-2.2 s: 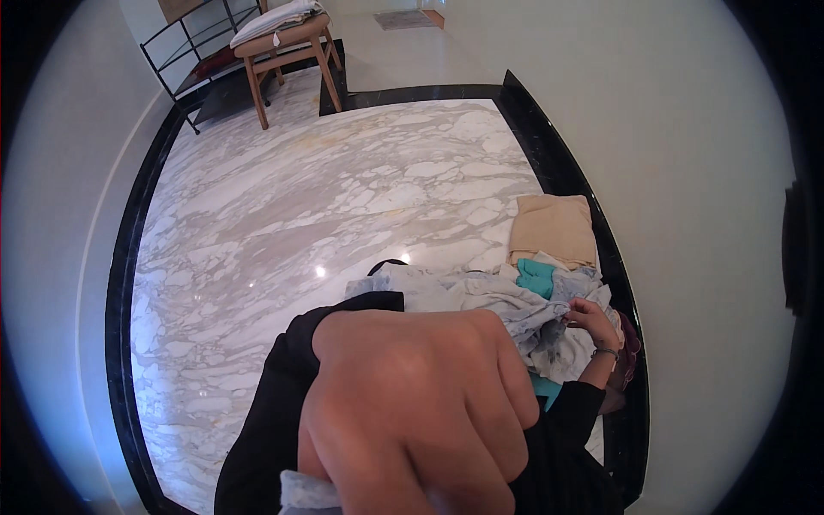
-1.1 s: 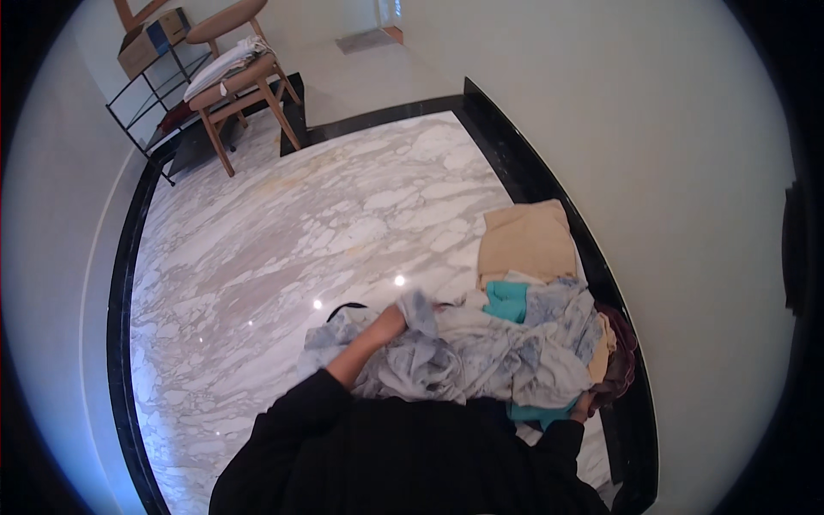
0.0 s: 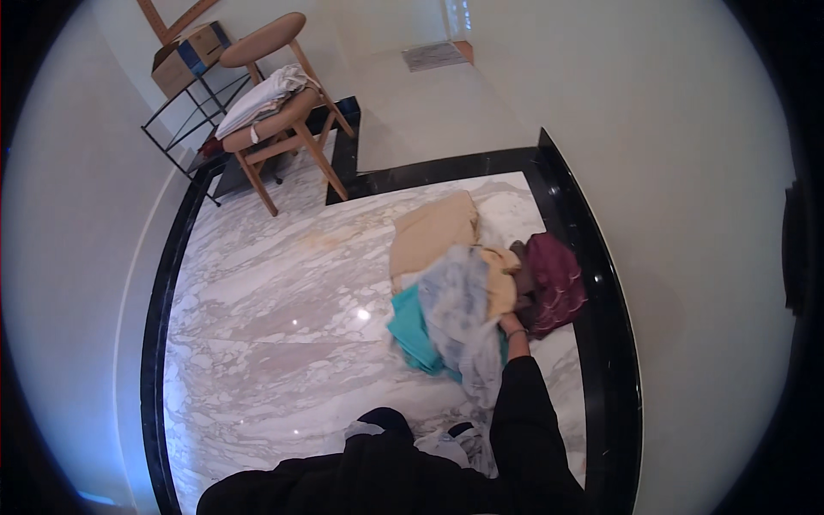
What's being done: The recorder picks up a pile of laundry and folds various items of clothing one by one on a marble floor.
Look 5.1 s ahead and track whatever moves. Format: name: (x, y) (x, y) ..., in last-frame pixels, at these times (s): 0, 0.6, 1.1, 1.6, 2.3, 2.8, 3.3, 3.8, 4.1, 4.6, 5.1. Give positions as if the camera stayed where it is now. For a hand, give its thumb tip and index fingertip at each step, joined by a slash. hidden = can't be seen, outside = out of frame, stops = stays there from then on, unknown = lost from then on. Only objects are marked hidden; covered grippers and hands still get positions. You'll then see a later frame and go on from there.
blue and white patterned garment: (461, 315) (395, 286) (399, 281) (369, 263) (337, 214) (343, 196) (349, 182) (350, 222) (341, 231) stops
folded beige cloth: (434, 232) (391, 189) stops
teal garment: (412, 330) (308, 266) stops
maroon garment: (554, 281) (486, 232) stops
dark brown garment: (523, 281) (460, 282) stops
pale yellow-tan garment: (500, 281) (441, 267) (441, 267) (441, 267) (441, 267) (448, 274) (351, 207) (244, 199) stops
white garment: (264, 100) (264, 100) (264, 100) (264, 100) (264, 100) (264, 100) (264, 100) (264, 100) (267, 96) (249, 97) (369, 138)
peach trousers: hidden hidden hidden hidden hidden hidden (252, 110) (252, 110) (252, 110) (315, 144) (377, 180)
left hand: (397, 427)/(400, 421) (327, 410)/(330, 407) (322, 336)/(324, 338) (335, 202)/(329, 203) (309, 143)/(312, 137) (315, 134)/(319, 129) (298, 124)/(305, 131) (240, 127)/(245, 105) (254, 117)/(254, 101) (245, 120)/(242, 104) (248, 132)/(246, 115)
right hand: (479, 313)/(485, 308) (449, 346)/(459, 344) (520, 321)/(523, 319) (401, 235)/(406, 238) (398, 236)/(403, 242) (415, 226)/(421, 229) (350, 223)/(375, 222) (307, 191)/(318, 182) (294, 183)/(314, 175) (267, 108)/(266, 95) (413, 195)/(422, 196)

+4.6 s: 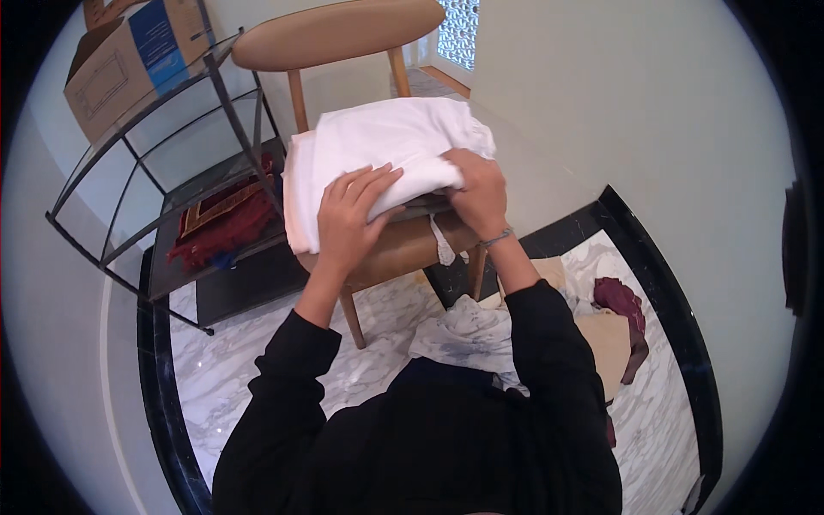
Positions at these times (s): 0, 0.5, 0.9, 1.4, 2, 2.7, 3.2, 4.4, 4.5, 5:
blue and white patterned garment: (466, 337) (466, 337) (466, 337) (466, 337) (466, 337) (519, 339) (548, 305) stops
white garment: (393, 152) (620, 254) (597, 345) (603, 342) (575, 347) (623, 333) stops
peach trousers: (508, 249) (537, 275) (549, 347) (565, 341) (597, 350) (596, 352) (550, 373) (577, 350) (577, 350) (567, 360)
left hand: (394, 209)/(396, 171) (366, 231)/(355, 190) (350, 205)/(351, 192) (422, 203)/(428, 168) (469, 261)/(485, 240) (528, 311)/(532, 287) (527, 377)/(525, 364) (387, 377)/(393, 341) (386, 377)/(393, 340) (397, 360)/(398, 327)
right hand: (442, 185)/(441, 154) (615, 295)/(618, 293) (601, 376)/(606, 377) (595, 362)/(604, 358) (588, 391)/(613, 372) (621, 355)/(610, 357) (546, 378)/(572, 357) (574, 355)/(579, 349) (573, 355)/(578, 349) (566, 360)/(578, 350)

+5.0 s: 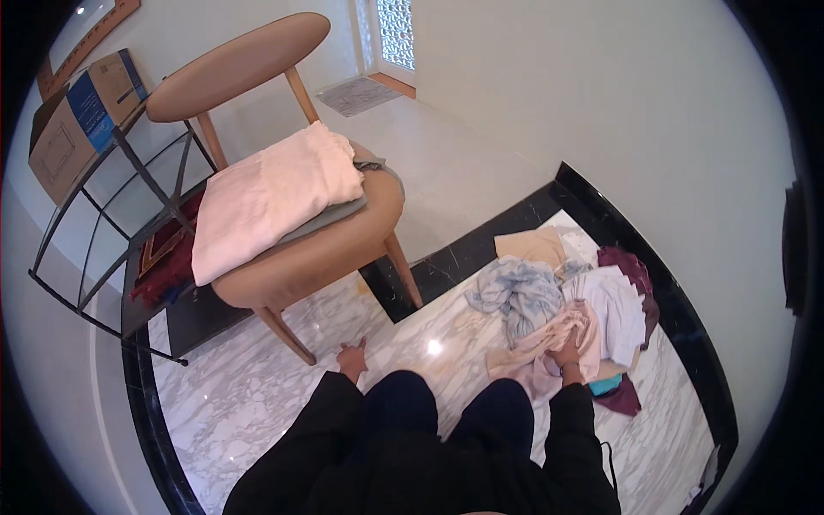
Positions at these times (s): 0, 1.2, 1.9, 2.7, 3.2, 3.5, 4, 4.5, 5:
peach trousers: (551, 350) (410, 446) (460, 451) (478, 396) outside outside (470, 380) outside (451, 430)
left hand: (367, 372)/(364, 338) (429, 431)/(454, 390) (361, 422)/(395, 409) unknown
right hand: (550, 351)/(563, 338) (444, 433)/(455, 389) (635, 410)/(634, 408) unknown

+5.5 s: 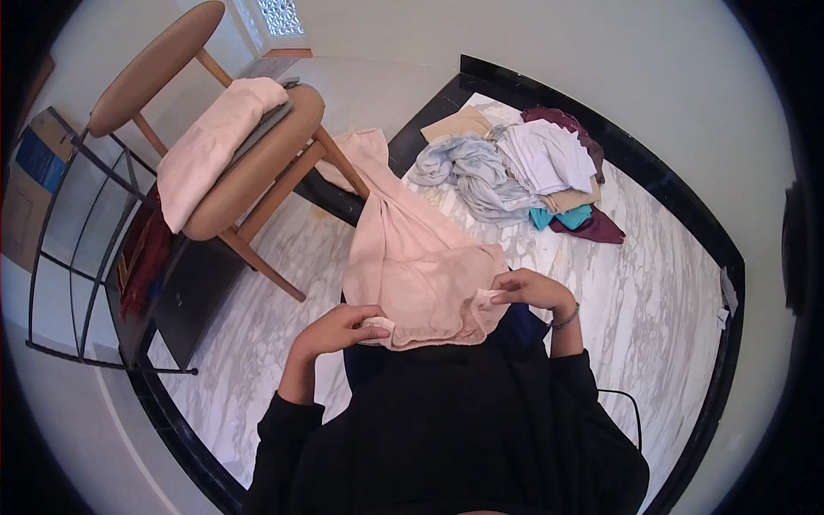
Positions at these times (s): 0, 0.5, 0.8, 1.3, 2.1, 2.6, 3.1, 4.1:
blue and white patterned garment: (474, 175) (474, 175) (464, 165) (501, 185) (514, 210) stops
peach trousers: (415, 264) (403, 204) (404, 176) (400, 183) (404, 232) (353, 284) (335, 326) (356, 322)
left hand: (384, 333)/(387, 324) (404, 286)/(413, 282) (431, 255)/(439, 258) (419, 257)/(427, 257) (365, 286)/(382, 277) (283, 266)/(292, 251) (299, 276)/(302, 257) (325, 292)/(325, 290)
right hand: (497, 300)/(497, 299) (446, 224)/(444, 200) (464, 193)/(462, 175) (513, 217)/(514, 201) (426, 284)/(420, 274) (433, 307)/(446, 279) (566, 416)/(579, 415) (564, 440)/(561, 441)

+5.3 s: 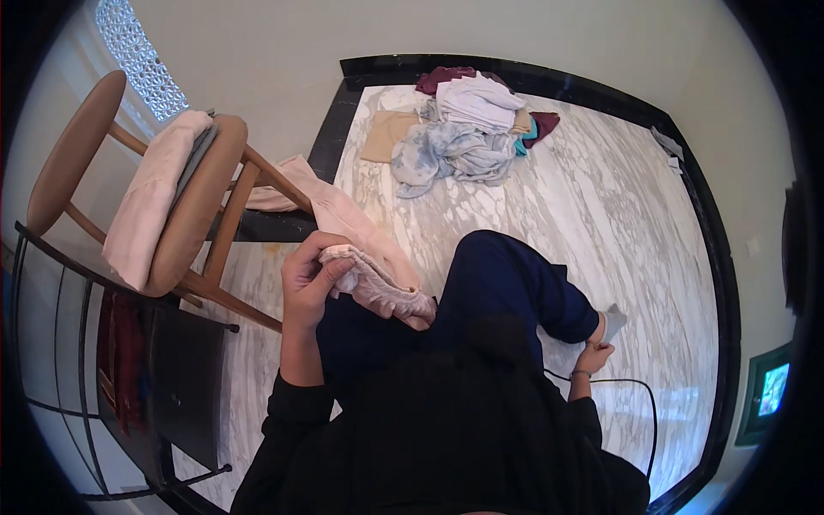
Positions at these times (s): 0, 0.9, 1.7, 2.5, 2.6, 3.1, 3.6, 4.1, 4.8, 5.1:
peach trousers: (360, 247) (339, 266) (336, 80) (426, 261) (407, 196) (452, 33) (438, 251) (456, 246) (438, 238) (434, 243)
left hand: (342, 254)/(345, 241) (285, 377)/(302, 354) unknown
right hand: (591, 341)/(600, 345) (415, 301)/(400, 282) outside (491, 175)/(492, 169) (472, 81)/(467, 79) (650, 106)/(642, 89) (629, 237)/(627, 222) (509, 205)/(491, 194) (475, 216)/(478, 204) (470, 209)/(468, 166)

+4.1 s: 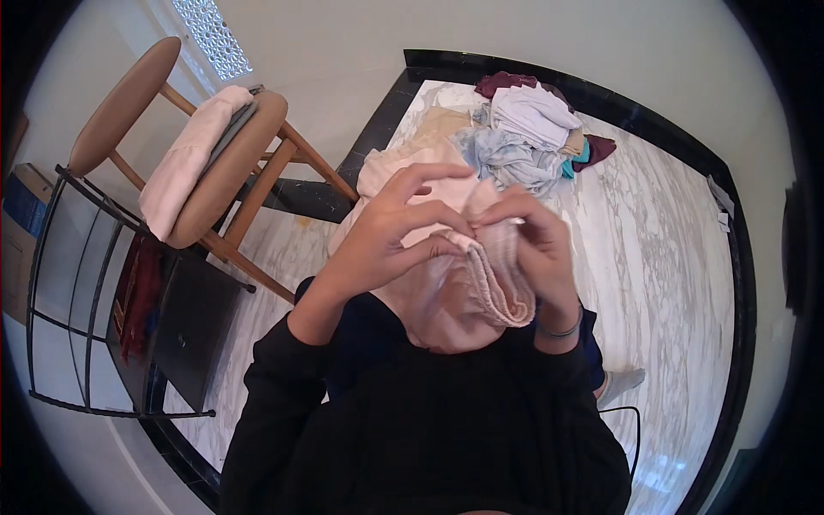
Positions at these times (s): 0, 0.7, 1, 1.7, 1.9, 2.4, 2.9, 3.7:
peach trousers: (438, 264) (424, 252) (418, 256) (441, 237) (491, 244) (534, 243) (514, 181) (510, 233)
left hand: (456, 248)/(462, 232) (435, 250)/(435, 221) (432, 238)/(426, 210) (444, 271)/(443, 250) (418, 286)/(419, 273) (341, 235)/(341, 230) (301, 196)/(300, 183) (356, 239)/(361, 230)
right hand: (509, 233)/(487, 218) (472, 237)/(475, 225) (464, 229)/(466, 184) (535, 199)/(549, 140) (742, 175)/(755, 121) (744, 146)/(747, 141) (728, 209)/(722, 196) (674, 268)/(669, 258)

